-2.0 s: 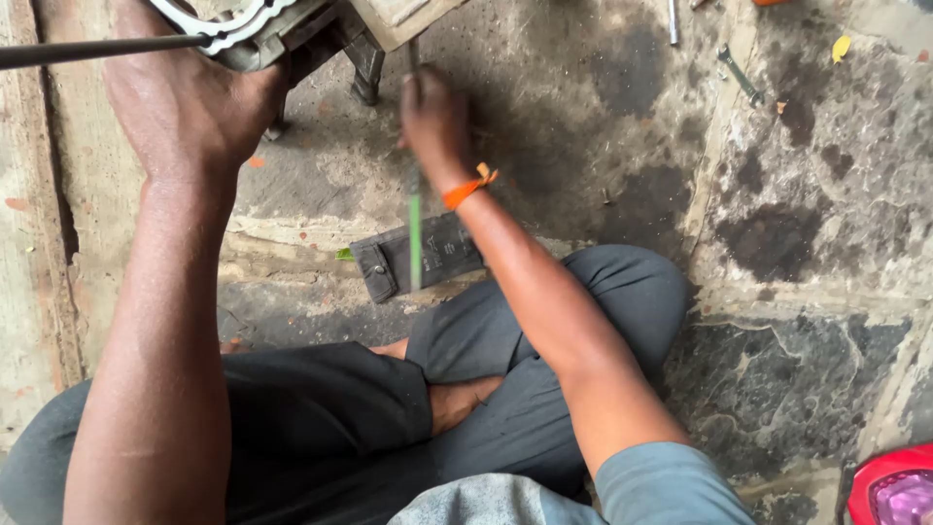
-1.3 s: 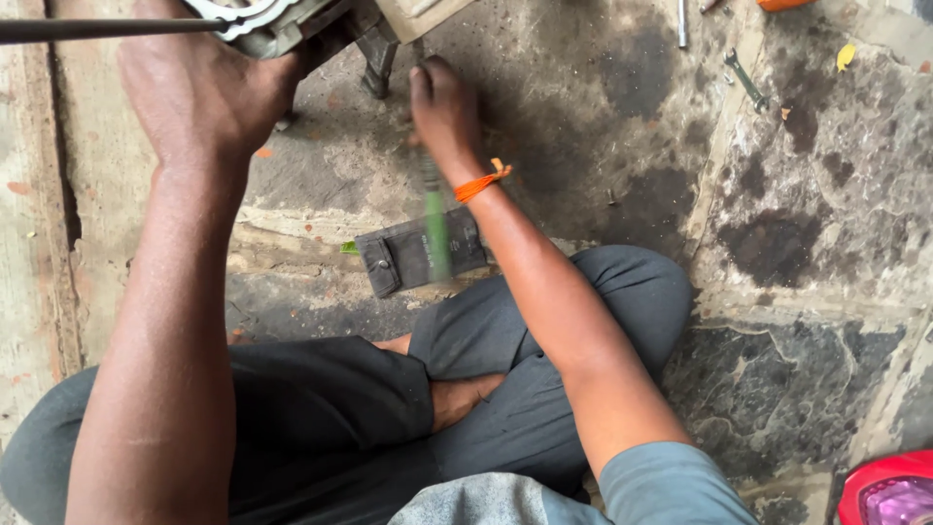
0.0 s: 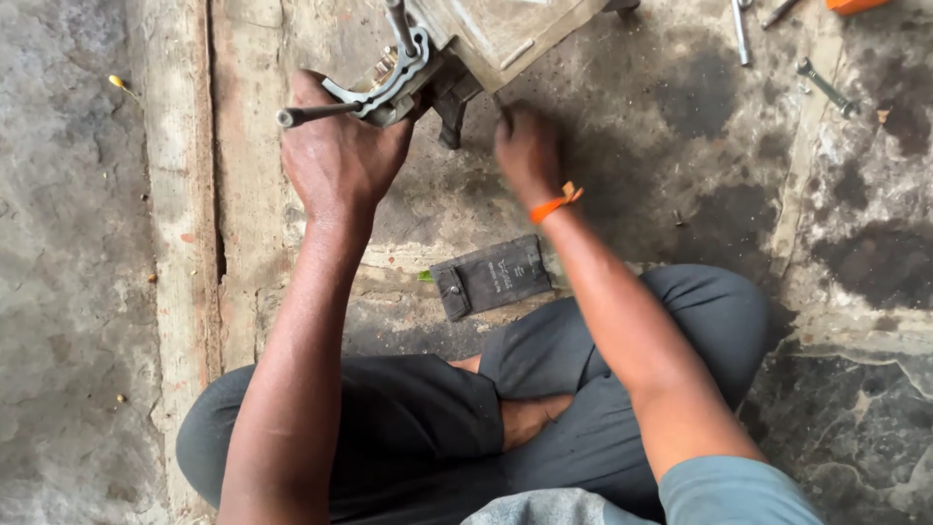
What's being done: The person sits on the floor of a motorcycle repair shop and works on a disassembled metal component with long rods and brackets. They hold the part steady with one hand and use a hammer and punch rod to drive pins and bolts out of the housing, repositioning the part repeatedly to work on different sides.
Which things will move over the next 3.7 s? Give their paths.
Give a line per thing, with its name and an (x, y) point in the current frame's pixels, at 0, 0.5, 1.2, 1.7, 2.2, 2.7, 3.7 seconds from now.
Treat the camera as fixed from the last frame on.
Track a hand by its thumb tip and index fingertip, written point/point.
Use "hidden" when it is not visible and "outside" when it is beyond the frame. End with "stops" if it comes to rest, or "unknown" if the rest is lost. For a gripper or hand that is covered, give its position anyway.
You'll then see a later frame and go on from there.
green hacksaw blade: (503, 114) (521, 204) (516, 223) (596, 172) (500, 95) (606, 201) (500, 93)
left hand: (414, 93)/(332, 104) (416, 88)/(329, 100) (420, 86)/(329, 94) (396, 95)/(322, 93) (399, 93)/(320, 82) (400, 93)/(334, 91) (390, 85)/(345, 97)
right hand: (498, 113)/(500, 120) (493, 117)/(490, 140) (481, 117)/(485, 131) (513, 108)/(511, 110) (514, 110)/(517, 108) (516, 114)/(523, 126) (517, 114)/(515, 112)

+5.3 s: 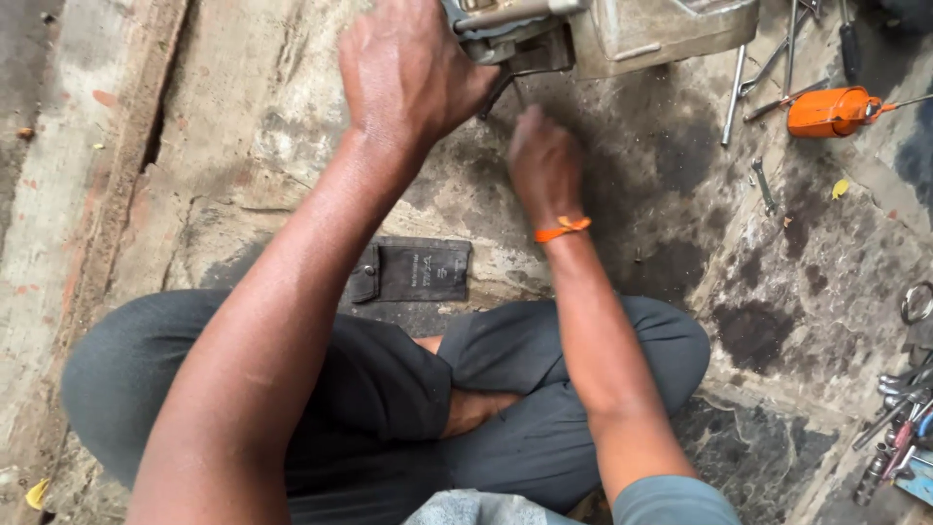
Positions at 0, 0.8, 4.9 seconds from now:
metal engine casing with long studs and brackets: (569, 29) (561, 14) (514, 25)
left hand: (499, 34)/(438, 16) (518, 33)/outside outside
right hand: (521, 114)/(528, 120) (511, 103)/(514, 104) unknown

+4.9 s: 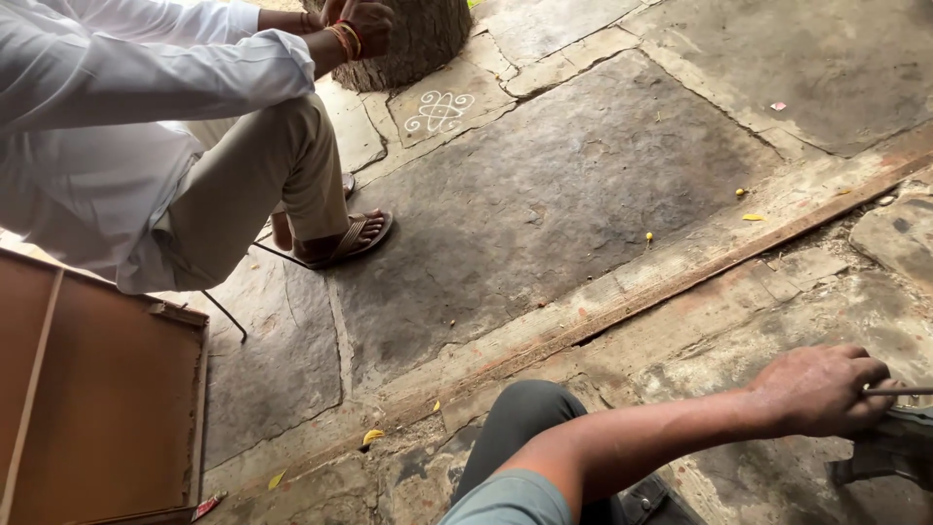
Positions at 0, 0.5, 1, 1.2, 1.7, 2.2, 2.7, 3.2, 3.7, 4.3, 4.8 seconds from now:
metal engine casing with long studs and brackets: (897, 445) (888, 437) (862, 461) (871, 443) (896, 390) outside (924, 411) (932, 418) stops
green hacksaw blade: hidden hidden hidden hidden hidden hidden hidden hidden outside outside (748, 520)
left hand: (894, 395)/(881, 384) (887, 389)/(870, 381) (894, 407)/(884, 379) (888, 413)/(878, 383) (825, 346)/(804, 291) (869, 356)/(847, 323) (863, 354)/(837, 326) (866, 361)/(843, 333) (864, 360)/(841, 334) (866, 359)/(843, 334) (867, 367)/(849, 324)

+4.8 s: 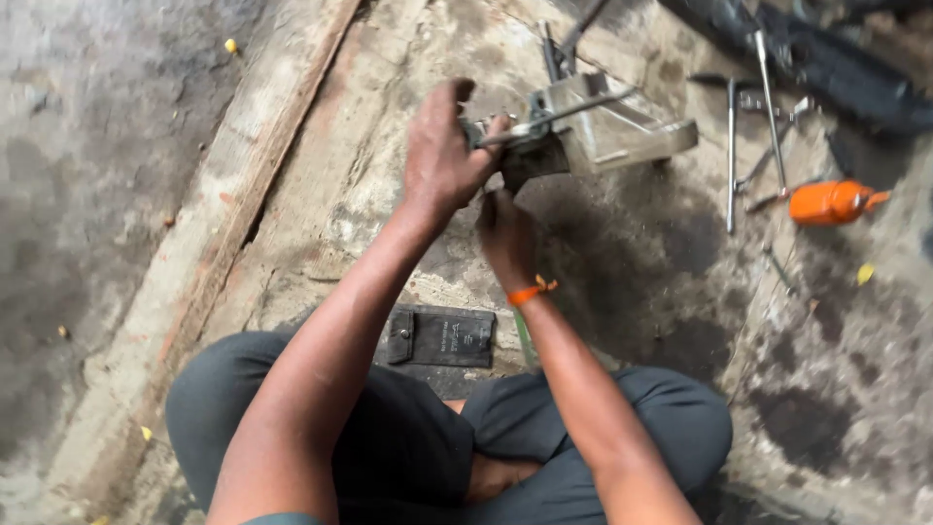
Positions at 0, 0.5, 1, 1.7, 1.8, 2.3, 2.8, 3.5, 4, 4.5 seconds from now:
metal engine casing with long studs and brackets: (557, 134) (560, 140) (558, 143) (553, 151) (553, 148) (558, 152) (556, 153) (554, 158) (551, 153) (551, 141)
green hacksaw blade: (513, 299) hidden hidden hidden hidden hidden hidden hidden hidden (575, 319)
left hand: (501, 126)/(469, 91) (518, 136)/(476, 96) (502, 119)/(477, 115) (500, 126)/(479, 127) (501, 128)/(482, 129) (502, 131)/(484, 133) (497, 132)/(481, 138) (478, 130)/(469, 133) (478, 128)/(466, 128) (473, 123)/(461, 112)
right hand: (490, 205)/(488, 203) (477, 203)/(476, 207) (472, 199)/(471, 206) (475, 203)/(475, 211) (483, 202)/(483, 212) (461, 215)/(463, 222) (459, 213)/(458, 231) (476, 218)/(475, 223) (465, 205)/(467, 211) (507, 208)/(505, 209)

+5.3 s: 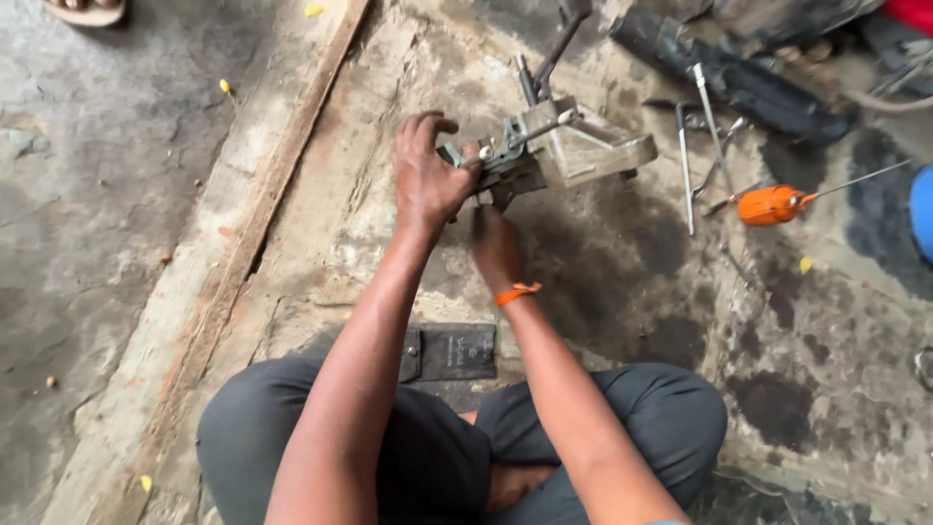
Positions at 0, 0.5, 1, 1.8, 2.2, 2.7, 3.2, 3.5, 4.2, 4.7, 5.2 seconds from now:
metal engine casing with long studs and brackets: (536, 152) (514, 146) (499, 159) (497, 155) (502, 154) (501, 150) (502, 155) (505, 156) (510, 149) (537, 143) (538, 151)
green hacksaw blade: hidden hidden hidden hidden (528, 288) (500, 277) (538, 284) (540, 257) hidden hidden (637, 190)
left hand: (471, 148)/(452, 130) (473, 146)/(453, 131) (479, 145)/(460, 135) (479, 144)/(463, 133) (478, 144)/(461, 135) (476, 139)/(457, 131) (472, 136)/(453, 128) (474, 139)/(455, 130) (472, 133)/(452, 125) (475, 130)/(455, 123) (481, 130)/(454, 120)
right hand: (490, 213)/(490, 218) (504, 207)/(506, 214) (511, 202)/(516, 214) (513, 198)/(512, 208) (508, 195)/(509, 208) (498, 192)/(495, 207) (534, 201)/(538, 206) (531, 201)/(530, 204) (492, 211)/(492, 217) (468, 227)/(469, 228) (612, 195)/(605, 198)

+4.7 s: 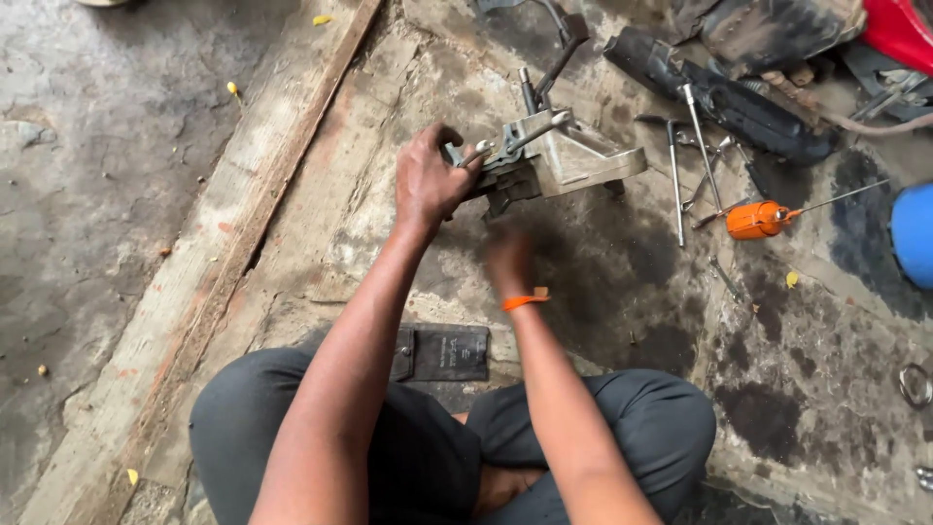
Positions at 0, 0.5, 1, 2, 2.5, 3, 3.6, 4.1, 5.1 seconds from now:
metal engine casing with long studs and brackets: (534, 160) (534, 168) (530, 162) (521, 179) (555, 193) (555, 193) (555, 193) (555, 193) (535, 172)
green hacksaw blade: hidden (625, 207) (621, 196) (541, 251) (479, 255) (287, 204) (306, 267) (309, 253) (461, 170)
left hand: (472, 149)/(453, 142) (477, 149)/(452, 140) (481, 144)/(451, 135) (435, 213)/(375, 176) (477, 236)/(465, 265) (365, 170)/(380, 158) (406, 224)/(413, 206) (409, 228)/(417, 211) (481, 177)/(470, 156)
right hand: (463, 242)/(464, 243) (602, 211)/(596, 214) (587, 208)/(591, 209) (538, 262)/(541, 260) (485, 288)/(490, 268) (492, 299)/(492, 282) (491, 299)/(491, 286) (600, 108)/(610, 120) (605, 134)/(646, 115)

